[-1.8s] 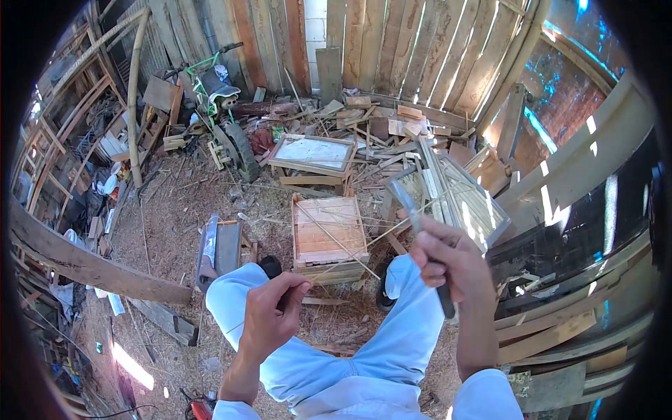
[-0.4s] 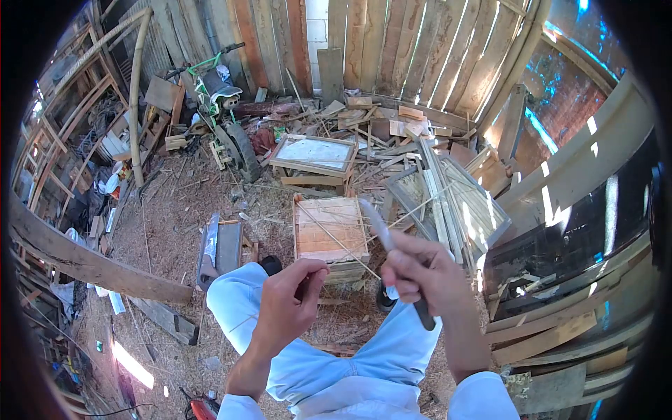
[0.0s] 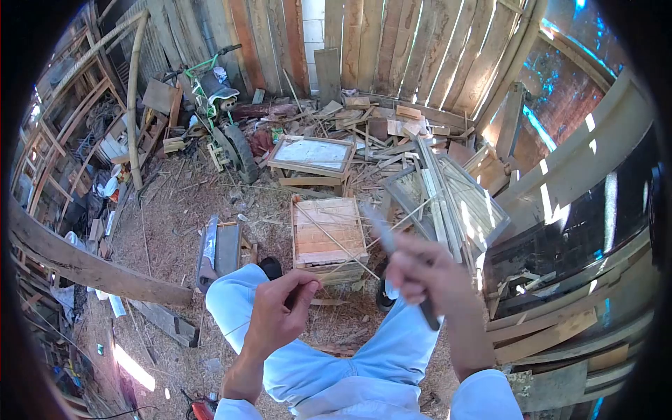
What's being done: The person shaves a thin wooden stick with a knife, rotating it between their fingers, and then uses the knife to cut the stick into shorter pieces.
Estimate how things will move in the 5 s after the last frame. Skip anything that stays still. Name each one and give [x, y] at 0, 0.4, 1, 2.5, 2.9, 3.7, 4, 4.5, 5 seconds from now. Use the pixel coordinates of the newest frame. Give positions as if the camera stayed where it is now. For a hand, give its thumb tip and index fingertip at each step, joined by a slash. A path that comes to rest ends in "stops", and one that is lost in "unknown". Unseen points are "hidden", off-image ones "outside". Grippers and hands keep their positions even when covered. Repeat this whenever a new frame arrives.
knife with dark handle: [400, 262] [381, 271] [366, 290] [388, 270] [383, 275] [387, 270] [381, 274] [399, 257] [400, 261]
thin wooden stick: [362, 249] [356, 254] [348, 268] [342, 266] [337, 267] [331, 268] [329, 269] stops
right hand: [404, 248]/[389, 225] [382, 260]/[365, 241] [362, 286]/[341, 267] [386, 260]/[366, 244] [382, 268]/[364, 248] [385, 267]/[366, 247] [382, 271]/[362, 254] [396, 253]/[377, 238] [395, 259]/[376, 234]

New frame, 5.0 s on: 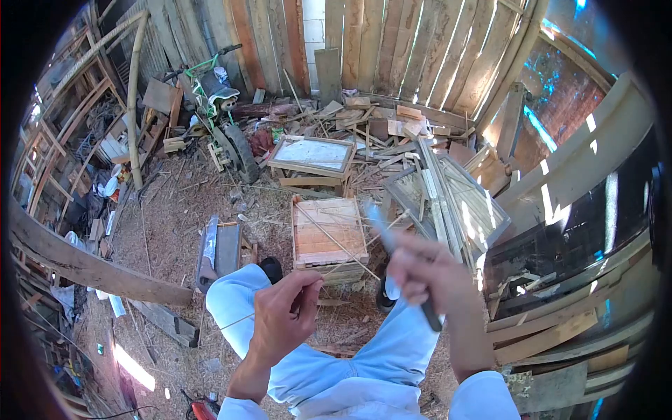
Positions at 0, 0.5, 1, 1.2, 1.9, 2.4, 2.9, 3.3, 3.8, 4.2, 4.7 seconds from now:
knife with dark handle: [401, 262] [405, 260] [398, 264] [382, 282] [411, 257] [377, 276] [395, 268] [387, 272] [397, 256] [408, 254] [418, 237]
left hand: [317, 282]/[316, 277] [319, 276]/[319, 273] [321, 286]/[323, 284] [319, 284]/[321, 285] [320, 290]/[322, 288] [322, 278]/[322, 275] [317, 276]/[319, 275] [330, 284]/[330, 283] [324, 285]/[326, 284] [315, 274]/[313, 271] [314, 286]/[313, 282]
right hand: [395, 260]/[377, 235] [409, 249]/[391, 222] [395, 265]/[373, 246] [382, 277]/[360, 255] [412, 250]/[391, 233] [374, 273]/[354, 246] [398, 258]/[379, 236] [388, 263]/[374, 266] [398, 246]/[384, 245] [406, 252]/[393, 234] [415, 227]/[403, 216]

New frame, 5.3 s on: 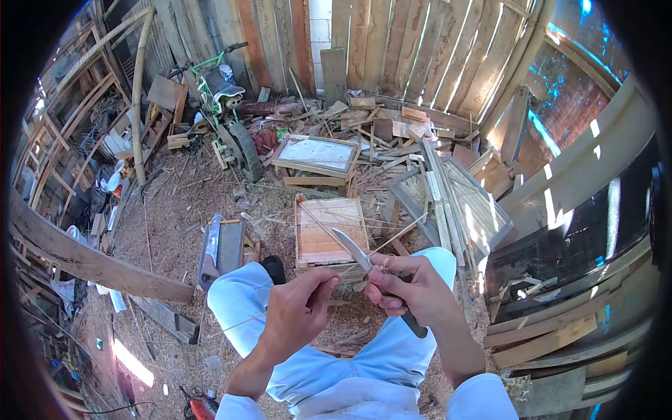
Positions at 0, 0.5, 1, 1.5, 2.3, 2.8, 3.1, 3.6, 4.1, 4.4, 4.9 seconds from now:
knife with dark handle: [378, 278] [445, 228] [358, 261] [412, 227] [413, 223] [349, 265] [351, 270] [385, 248] [380, 255] [366, 262] [378, 266]
thin wooden stick: [339, 273] [314, 268] [311, 210] [297, 231] [334, 211] [348, 220] [373, 220] [380, 223] [385, 227] [386, 225] [392, 227]
left hand: [334, 279]/[332, 275] [305, 273]/[304, 272] [317, 221]/[318, 214] [223, 215]/[225, 212] [299, 255]/[300, 252] [310, 269]/[313, 268] [317, 280]/[319, 278] [315, 282]/[322, 283] [315, 283]/[315, 275] [326, 275]/[327, 265] [327, 280]/[327, 277]
right hand: [376, 272]/[361, 263] [445, 220]/[433, 207] [342, 260]/[341, 257] [402, 219]/[399, 213] [410, 213]/[409, 178] [349, 261]/[330, 243] [350, 272]/[331, 262] [386, 243]/[365, 231] [379, 251]/[361, 243] [363, 261]/[350, 257] [384, 259]/[364, 253]

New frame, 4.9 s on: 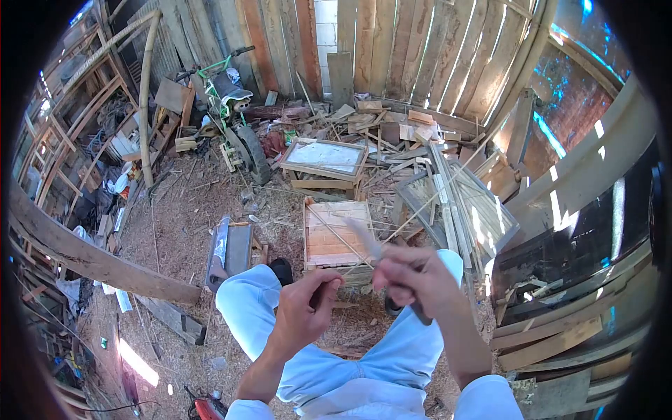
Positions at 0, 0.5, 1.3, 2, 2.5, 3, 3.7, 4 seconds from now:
knife with dark handle: [387, 266] [376, 279] [425, 238] [387, 270] [409, 253] [392, 266] [393, 270] [428, 239]
thin wooden stick: [401, 228] [403, 232] [397, 237] [401, 234] [401, 232] [400, 229] [395, 238] [382, 236]
left hand: [337, 280]/[337, 277] [340, 281]/[344, 279] [329, 284]/[330, 281] [340, 273]/[342, 268] [336, 278]/[340, 273] [335, 281]/[337, 273] [324, 280]/[330, 265] [315, 275]/[319, 266]
right hand: [393, 259]/[374, 253] [375, 276]/[357, 270] [422, 235]/[405, 229] [386, 260]/[369, 259] [409, 248]/[391, 240] [391, 261]/[372, 247] [402, 253]/[384, 244] [428, 229]/[412, 212]

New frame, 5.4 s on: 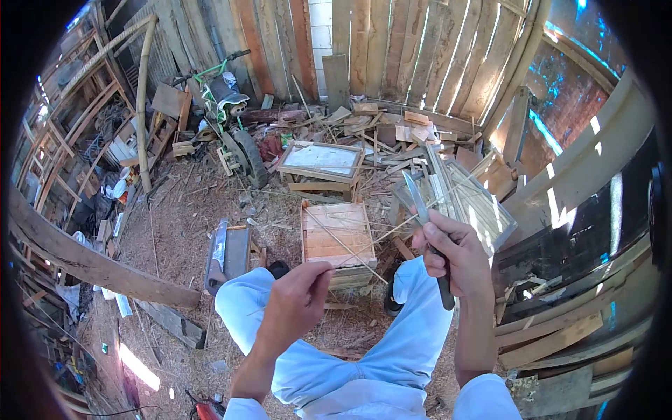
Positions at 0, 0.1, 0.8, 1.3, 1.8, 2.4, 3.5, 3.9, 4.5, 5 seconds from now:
knife with dark handle: [429, 233] [430, 232] [433, 240] [407, 255] [423, 246] [394, 269] [372, 285] [419, 247] [423, 244] [426, 243]
thin wooden stick: [384, 236] [388, 232] [386, 245] [384, 240] [380, 249] [379, 246] [376, 249] [373, 252] [371, 252] [366, 247]
left hand: [329, 271]/[329, 266] [336, 270]/[335, 263] [327, 281]/[327, 277] [330, 277]/[330, 271] [329, 285]/[329, 279] [332, 284]/[331, 281] [329, 288]/[333, 277] [326, 294]/[331, 284] [328, 291]/[331, 284] [317, 284]/[320, 277]
right hand: [432, 223]/[418, 211] [430, 220]/[414, 208] [436, 229]/[419, 212] [409, 244]/[392, 241] [418, 241]/[401, 231] [395, 258]/[379, 249] [378, 273]/[358, 261] [420, 240]/[402, 222] [423, 237]/[406, 221] [425, 234]/[408, 216]

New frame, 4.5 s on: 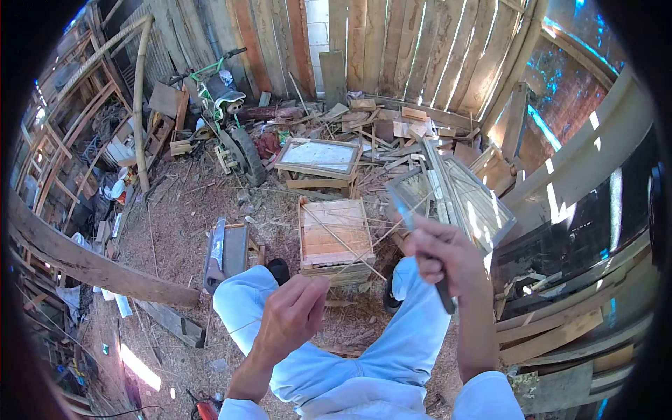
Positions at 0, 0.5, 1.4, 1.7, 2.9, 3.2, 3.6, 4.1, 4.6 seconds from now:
knife with dark handle: [420, 240] [423, 239] [366, 291] [393, 261] [391, 264] [440, 221] [384, 271] [421, 235] [401, 257]
thin wooden stick: [368, 249] [362, 243] [365, 255] [361, 258] [354, 264] [336, 277] [345, 278] [331, 280] [333, 280]
left hand: [324, 288]/[327, 281] [313, 281]/[316, 274] [334, 282]/[340, 284] [329, 288]/[331, 289] [336, 277]/[336, 278] [327, 284]/[327, 282] [339, 282]/[338, 279] [325, 285]/[324, 284] [327, 288]/[327, 282]
right hand: [420, 233]/[403, 216] [422, 229]/[405, 212] [365, 287]/[344, 272] [397, 254]/[377, 238] [391, 256]/[373, 249] [442, 214]/[427, 195] [382, 266]/[363, 257] [432, 223]/[415, 212] [401, 252]/[383, 236]

